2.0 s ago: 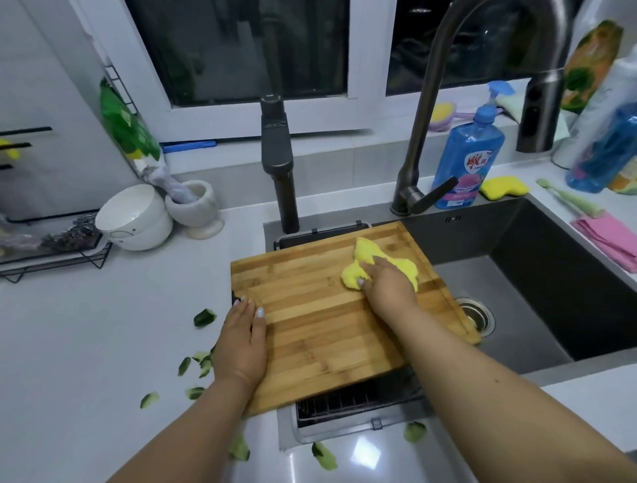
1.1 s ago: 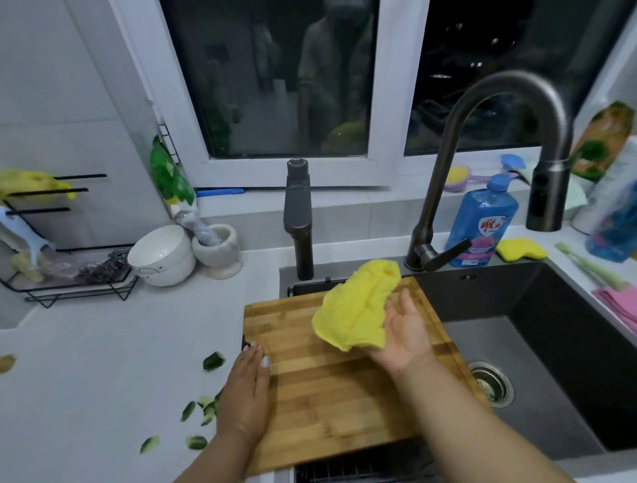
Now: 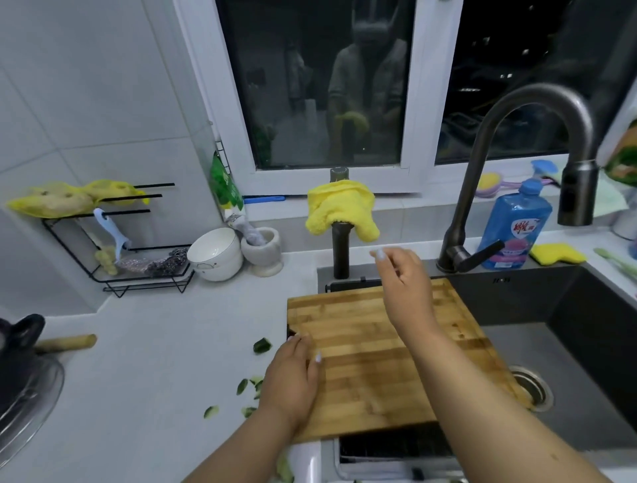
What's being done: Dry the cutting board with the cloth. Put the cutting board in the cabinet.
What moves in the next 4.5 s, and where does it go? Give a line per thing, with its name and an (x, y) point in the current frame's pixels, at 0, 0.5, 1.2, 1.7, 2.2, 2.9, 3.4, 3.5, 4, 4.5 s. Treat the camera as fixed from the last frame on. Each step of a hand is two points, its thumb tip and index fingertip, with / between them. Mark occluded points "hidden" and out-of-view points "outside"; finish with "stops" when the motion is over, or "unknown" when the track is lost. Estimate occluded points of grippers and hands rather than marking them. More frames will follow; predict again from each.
wooden cutting board: (393, 357) (387, 359) (387, 359) (387, 359) (387, 359) (387, 359) (387, 359) (387, 359) (399, 356) (404, 346)
left hand: (315, 349)/(306, 328) (281, 442)/(269, 409) outside outside outside outside outside outside (336, 482)/(318, 439) (306, 414)/(280, 400)
right hand: (378, 251)/(370, 262) (317, 368)/(324, 394) outside outside outside outside outside outside (399, 417)/(394, 412) (383, 392)/(386, 386)

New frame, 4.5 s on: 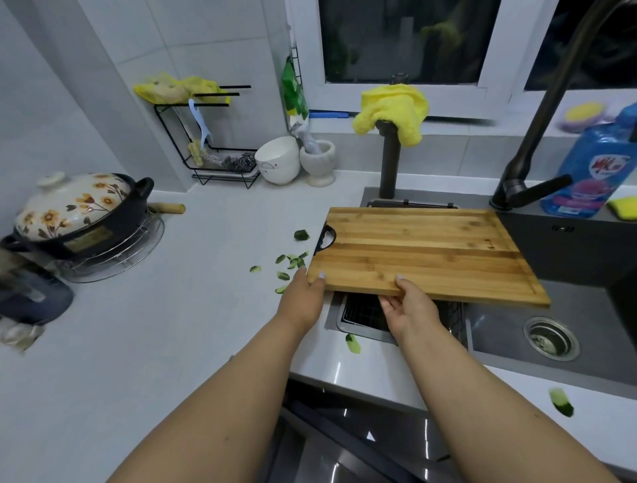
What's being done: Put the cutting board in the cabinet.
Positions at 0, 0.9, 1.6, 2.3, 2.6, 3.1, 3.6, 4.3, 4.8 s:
wooden cutting board: (423, 252) (402, 270) (291, 473) outside outside outside outside outside outside
left hand: (321, 271)/(305, 263) (279, 281)/(287, 281) outside outside outside outside outside outside outside
right hand: (390, 277)/(396, 278) (441, 295)/(441, 287) (388, 460)/(354, 392) outside outside outside outside outside outside

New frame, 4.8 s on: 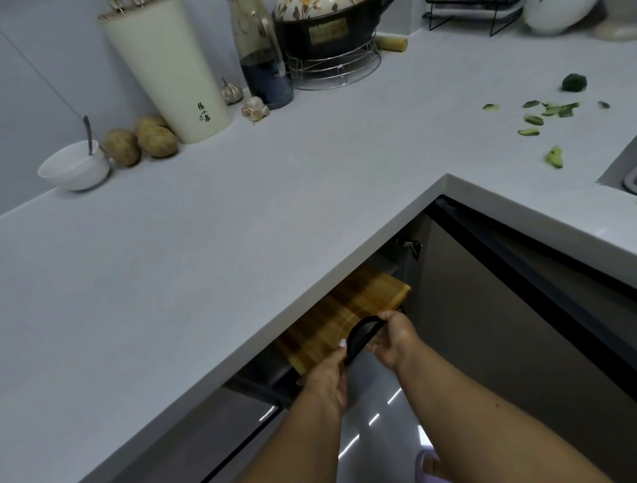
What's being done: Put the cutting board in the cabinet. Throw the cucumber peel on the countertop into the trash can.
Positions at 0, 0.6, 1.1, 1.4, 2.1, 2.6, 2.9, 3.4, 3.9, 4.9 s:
wooden cutting board: (338, 321) (331, 308) (332, 303) (330, 311) (330, 311) (330, 311) hidden hidden hidden hidden
gray cabinet door: (518, 344) (518, 344) (518, 344) (518, 344) (491, 355) (403, 348) (357, 322) (327, 374) (372, 342) hidden
bunch of cucumber peels: (549, 112) (549, 112) (549, 112) (549, 112) (549, 112) (549, 112) (549, 112) (549, 112) (549, 112) (502, 157)
left hand: (349, 351)/(350, 351) (331, 337)/(332, 337) (344, 334)/(349, 342) (360, 347)/(347, 336) (462, 317)/(453, 309) (419, 402)/(445, 414) (343, 393)/(363, 393) (309, 369)/(323, 365) (409, 226)/(428, 241) (509, 105)/(540, 123)
right hand: (376, 317)/(370, 317) (369, 296)/(356, 306) (373, 306)/(357, 314) (388, 300)/(374, 310) (545, 312)/(573, 325) (426, 308)/(406, 350) (364, 287)/(350, 336) (347, 270)/(329, 315) (459, 184)/(432, 220) (532, 92)/(534, 100)

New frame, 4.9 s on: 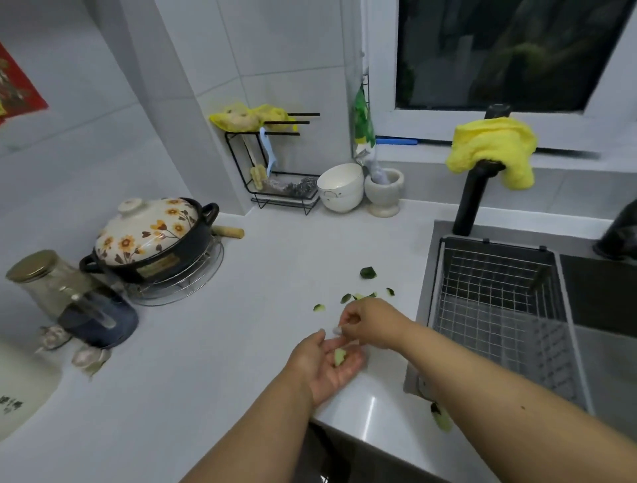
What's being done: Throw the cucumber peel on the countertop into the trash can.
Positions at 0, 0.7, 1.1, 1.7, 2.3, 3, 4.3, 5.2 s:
bunch of cucumber peels: (340, 356) (331, 330) (335, 328) (342, 325) (339, 323) (321, 322) (278, 334) (304, 321)
dark green cucumber end: (368, 272) (368, 272) (368, 272) (368, 272) (368, 272) (313, 316) (270, 329) (296, 312)
left hand: (326, 331)/(352, 341) (322, 301)/(340, 314) (326, 299)/(344, 312) (332, 299)/(353, 306) (326, 297)/(349, 304) (312, 301)/(334, 305) (263, 318)/(287, 315) (290, 302)/(314, 303)
right hand: (336, 328)/(341, 329) (359, 301)/(367, 285) (362, 299)/(361, 300) (396, 293)/(401, 292) (362, 266)/(359, 257) (361, 291)/(344, 291) (322, 310)/(320, 309) (351, 335)/(349, 311)

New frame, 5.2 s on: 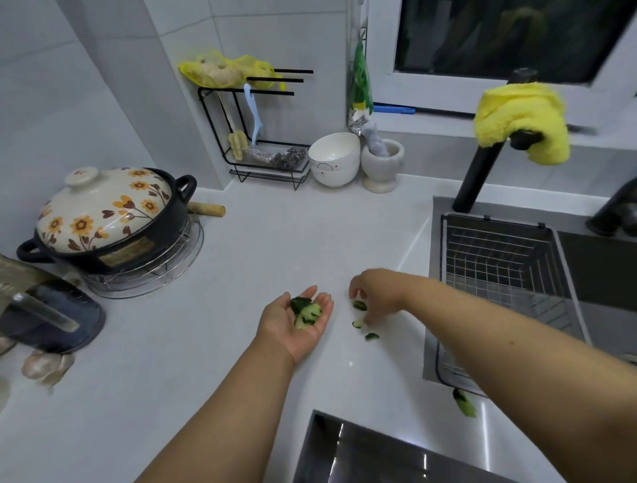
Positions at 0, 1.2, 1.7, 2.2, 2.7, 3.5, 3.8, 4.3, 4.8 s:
bunch of cucumber peels: (306, 312) (344, 309) (394, 319) (426, 339) (495, 369) (595, 415) outside outside outside
cucumber peel piece: (464, 402) (464, 402) (464, 402) (461, 395) (509, 338) hidden hidden hidden hidden
cucumber peel piece: hidden hidden hidden hidden (600, 448) (624, 440) outside hidden hidden
left hand: (294, 294)/(322, 293) (334, 291)/(358, 288) (383, 294)/(408, 297) (411, 310)/(442, 322) (459, 327)/(495, 340) (526, 357)/(572, 381) (624, 389)/outside outside outside
right hand: (364, 325)/(356, 298) (355, 301)/(335, 292) (400, 301)/(385, 297) (465, 404)/(466, 396) (515, 352)/(511, 337) (605, 437)/(606, 434) outside outside outside

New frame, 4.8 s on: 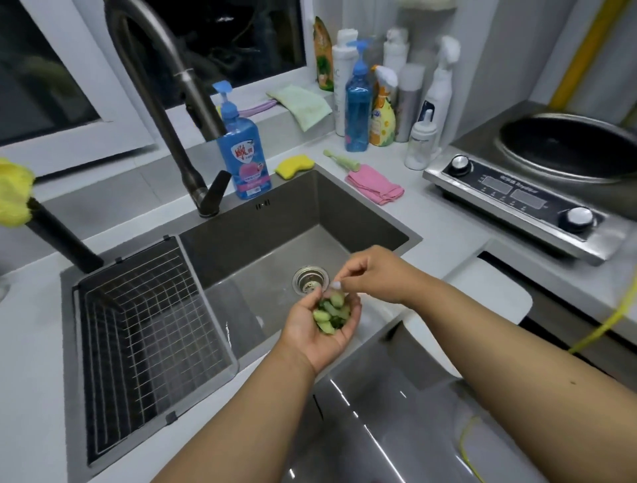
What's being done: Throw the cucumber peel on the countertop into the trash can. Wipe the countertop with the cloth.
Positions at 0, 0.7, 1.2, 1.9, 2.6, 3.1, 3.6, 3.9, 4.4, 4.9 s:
bunch of cucumber peels: (331, 313) (550, 277) (544, 290) (530, 290) (527, 308) (543, 309) (543, 309) (543, 309) (543, 309) hidden
cucumber peel piece: (336, 296) (475, 297) (483, 310) (464, 303) hidden hidden hidden hidden hidden hidden
white trash can lid: (478, 299) (478, 299) (476, 315) (505, 349) (506, 354) (521, 356) (543, 347) (543, 347) (520, 342) (471, 320)
left hand: (327, 285)/(347, 285) (466, 279)/(488, 291) (475, 293)/(494, 307) (456, 287)/(473, 298) (459, 303)/(470, 313) (436, 275)/(446, 312) (427, 269)/(447, 299) (438, 268)/(458, 293) (487, 324)/(495, 337) (444, 288)/(455, 310)
right hand: (336, 285)/(334, 287) (484, 277)/(483, 285) (515, 345)/(507, 345) (550, 384)/(552, 381) (563, 328)/(531, 347) (558, 325)/(529, 348) (493, 296)/(453, 312) (529, 297)/(487, 307) (595, 315)/(526, 331) (504, 274)/(468, 289)

